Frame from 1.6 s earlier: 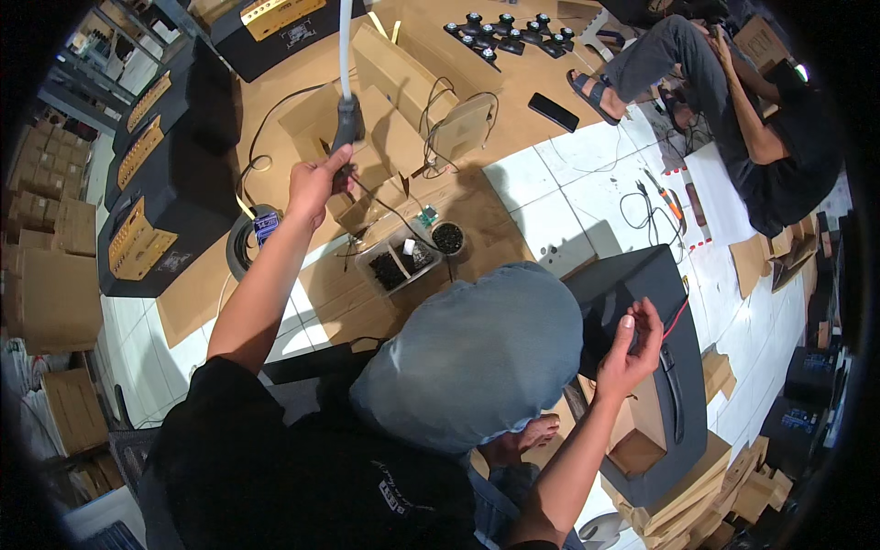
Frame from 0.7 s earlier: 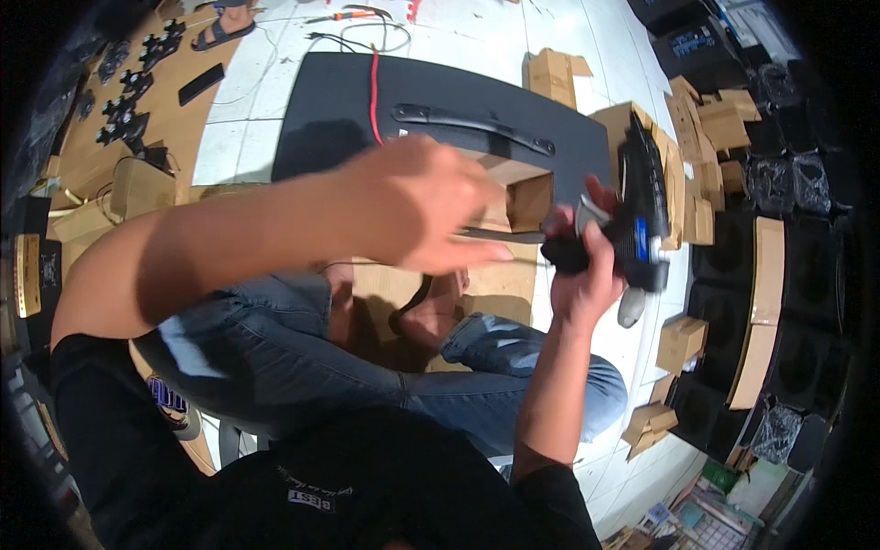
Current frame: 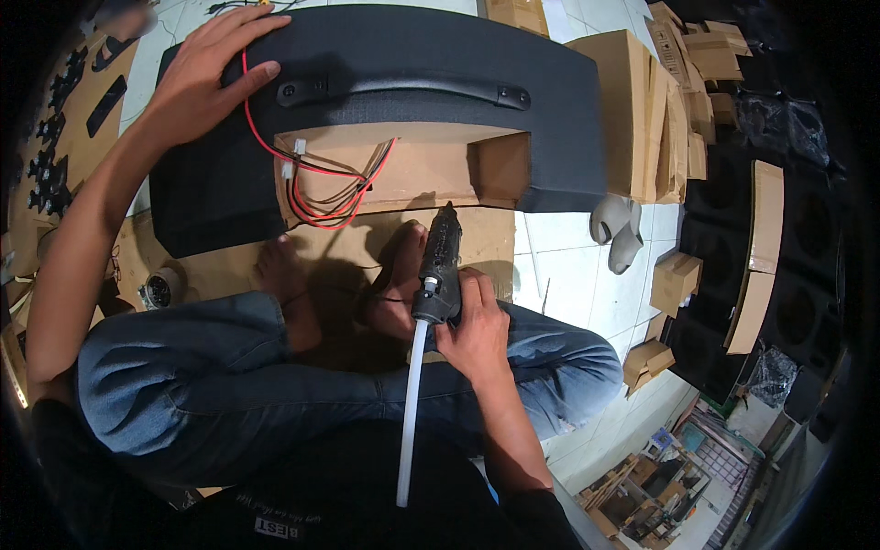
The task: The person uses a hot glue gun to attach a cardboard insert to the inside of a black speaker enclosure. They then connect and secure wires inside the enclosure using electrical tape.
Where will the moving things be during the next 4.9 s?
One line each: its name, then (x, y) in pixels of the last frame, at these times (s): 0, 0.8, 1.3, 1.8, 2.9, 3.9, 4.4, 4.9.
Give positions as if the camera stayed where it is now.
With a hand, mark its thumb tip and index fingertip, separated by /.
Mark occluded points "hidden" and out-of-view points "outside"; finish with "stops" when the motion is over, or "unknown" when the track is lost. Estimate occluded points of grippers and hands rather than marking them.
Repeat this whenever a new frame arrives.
black hot glue gun: (440, 268) (453, 268) (446, 267) (446, 234) (439, 184) (440, 186) (441, 211) (439, 204)
red and black wire bundle: (344, 192) (344, 192) (379, 169) (350, 83) (347, 90) stops
thin red and black wire: (257, 135) (257, 135) (257, 135) (309, 143) stops
left hand: (262, 62)/(282, 16) (277, 148)/(308, 106) (312, 194)/(337, 177) (308, 51)/(311, 38) (303, 53)/(305, 43) stops
right hand: (445, 318)/(462, 273) (452, 312)/(471, 275) (441, 314)/(467, 268) (439, 280)/(465, 259) (424, 222)/(460, 216) (427, 224)/(460, 214) (429, 249)/(460, 239) (427, 244)/(459, 236)

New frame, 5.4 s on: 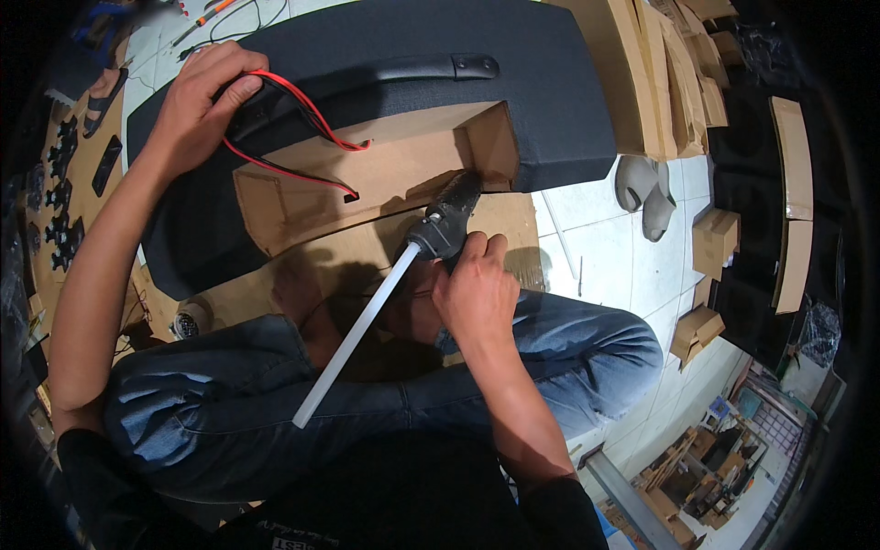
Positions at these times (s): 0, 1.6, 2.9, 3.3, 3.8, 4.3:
black hot glue gun: (447, 219) (462, 237) (436, 224) (433, 228) (455, 223) (458, 186)
left hand: (253, 79)/(253, 68) (251, 83)/(254, 71) (259, 78)/(259, 65) (266, 77)/(266, 70) stops
right hand: (440, 267)/(472, 254) (456, 283)/(482, 254) (432, 272)/(450, 226) (432, 272)/(447, 237) (449, 273)/(466, 229) (453, 223)/(475, 201)

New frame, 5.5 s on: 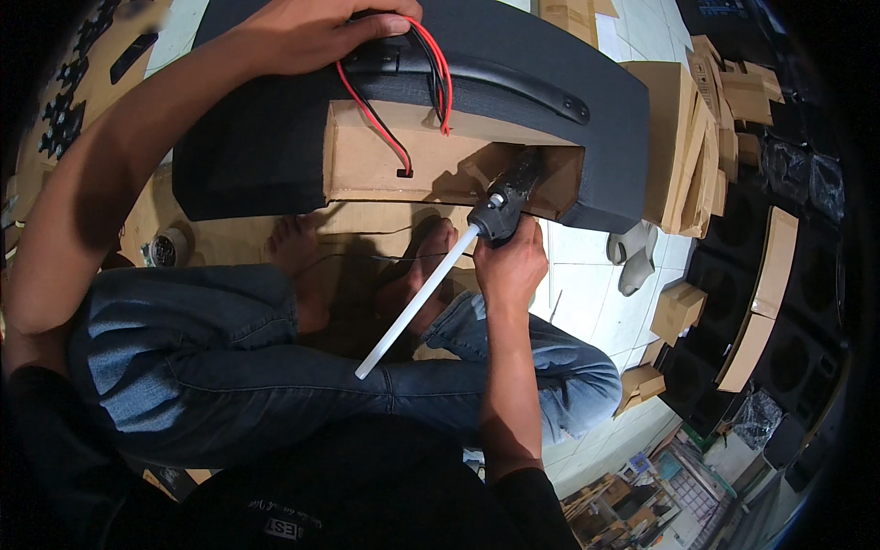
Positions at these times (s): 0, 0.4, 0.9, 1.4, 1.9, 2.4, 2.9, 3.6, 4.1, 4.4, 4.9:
black hot glue gun: (505, 202) (524, 209) (504, 199) (495, 198) (456, 208) (487, 185) (492, 188) (484, 184) (516, 199) stops
red and black wire bundle: (439, 66) (438, 65) (435, 66) (431, 66) (415, 67) (416, 65) stops
left hand: (398, 27)/(407, 22) (399, 25)/(407, 20) (397, 26)/(406, 21) (392, 21)/(400, 16) (381, 20)/(388, 11) (375, 14)/(387, 7) (381, 15)/(392, 8) stops
right hand: (491, 234)/(513, 227) (502, 237)/(525, 233) (479, 226)/(507, 221) (480, 227)/(506, 219) (445, 253)/(477, 233) (475, 223)/(505, 215) (475, 223)/(505, 216) (470, 223)/(500, 208) (492, 229)/(523, 221) stops

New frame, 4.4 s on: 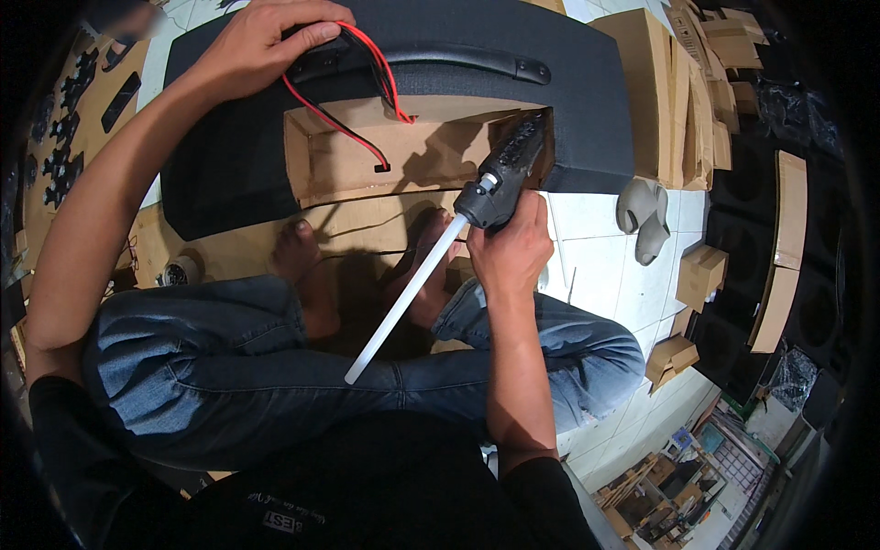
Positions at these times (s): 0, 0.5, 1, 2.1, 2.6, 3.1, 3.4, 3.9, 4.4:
black hot glue gun: (503, 176) (503, 175) (500, 175) (451, 193) (430, 206) (449, 204) (455, 206) (459, 208) (451, 211)
red and black wire bundle: (381, 65) (377, 62) (382, 65) (321, 104) (318, 151) (323, 144) (366, 55) (375, 46) (374, 54)
thin red and black wire: (334, 122) (330, 121) (336, 123) (319, 127) (271, 167) stops
left hand: (327, 28)/(336, 19) (326, 28)/(338, 18) (330, 27)/(343, 14) (273, 74)/(286, 28) (221, 172)/(241, 99) (251, 117)/(285, 104) (279, 1)/outside outside outside
right hand: (483, 208)/(513, 200) (482, 205)/(509, 201) (479, 208)/(508, 201) (439, 242)/(453, 219) (431, 252)/(441, 223) (447, 255)/(466, 221) (452, 255)/(470, 223) (442, 260)/(440, 230) (442, 266)/(443, 234)

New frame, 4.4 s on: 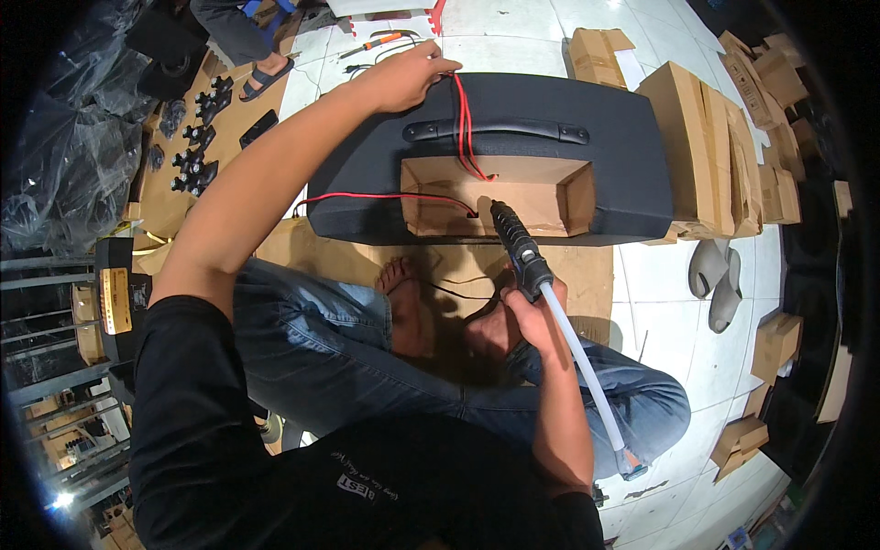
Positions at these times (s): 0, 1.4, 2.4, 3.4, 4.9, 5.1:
black hot glue gun: (520, 250) (538, 265) (457, 224) (470, 233) (520, 222) (535, 219)
red and black wire bundle: (465, 126) (462, 194) (490, 136) (483, 137) (464, 137) (464, 136)
left hand: (427, 78)/(457, 66) (417, 185)/(421, 182) (463, 105)/(474, 98) (461, 103)/(471, 93) (449, 98)/(465, 89) (447, 98)/(465, 89)
right hand: (509, 293)/(513, 269) (519, 304)/(522, 279) (481, 249)/(473, 219) (491, 267)/(493, 232) (515, 256)/(538, 245) (526, 252)/(551, 244)

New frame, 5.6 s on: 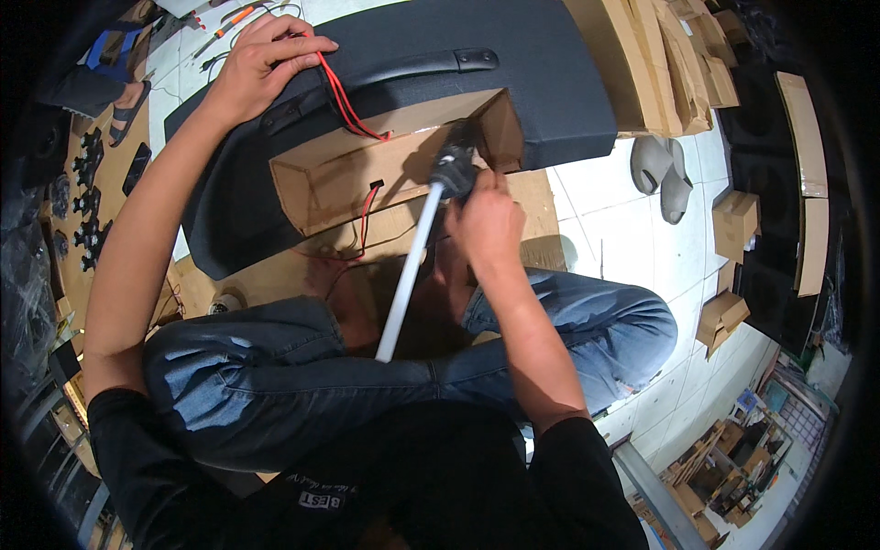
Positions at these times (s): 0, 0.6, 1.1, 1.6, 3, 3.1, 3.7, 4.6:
black hot glue gun: (457, 161) (413, 181) (452, 171) (461, 166) (362, 201) (360, 201) (392, 192) (485, 232)
red and black wire bundle: (340, 99) (344, 100) (349, 97) (349, 99) (357, 91) stops
right hand: (453, 202)/(479, 182) (423, 221)/(442, 193) (449, 206)/(469, 186) (458, 202)/(476, 183) (403, 219)/(392, 188) (400, 218)/(389, 187) (427, 218)/(418, 183) (486, 267)/(493, 232)

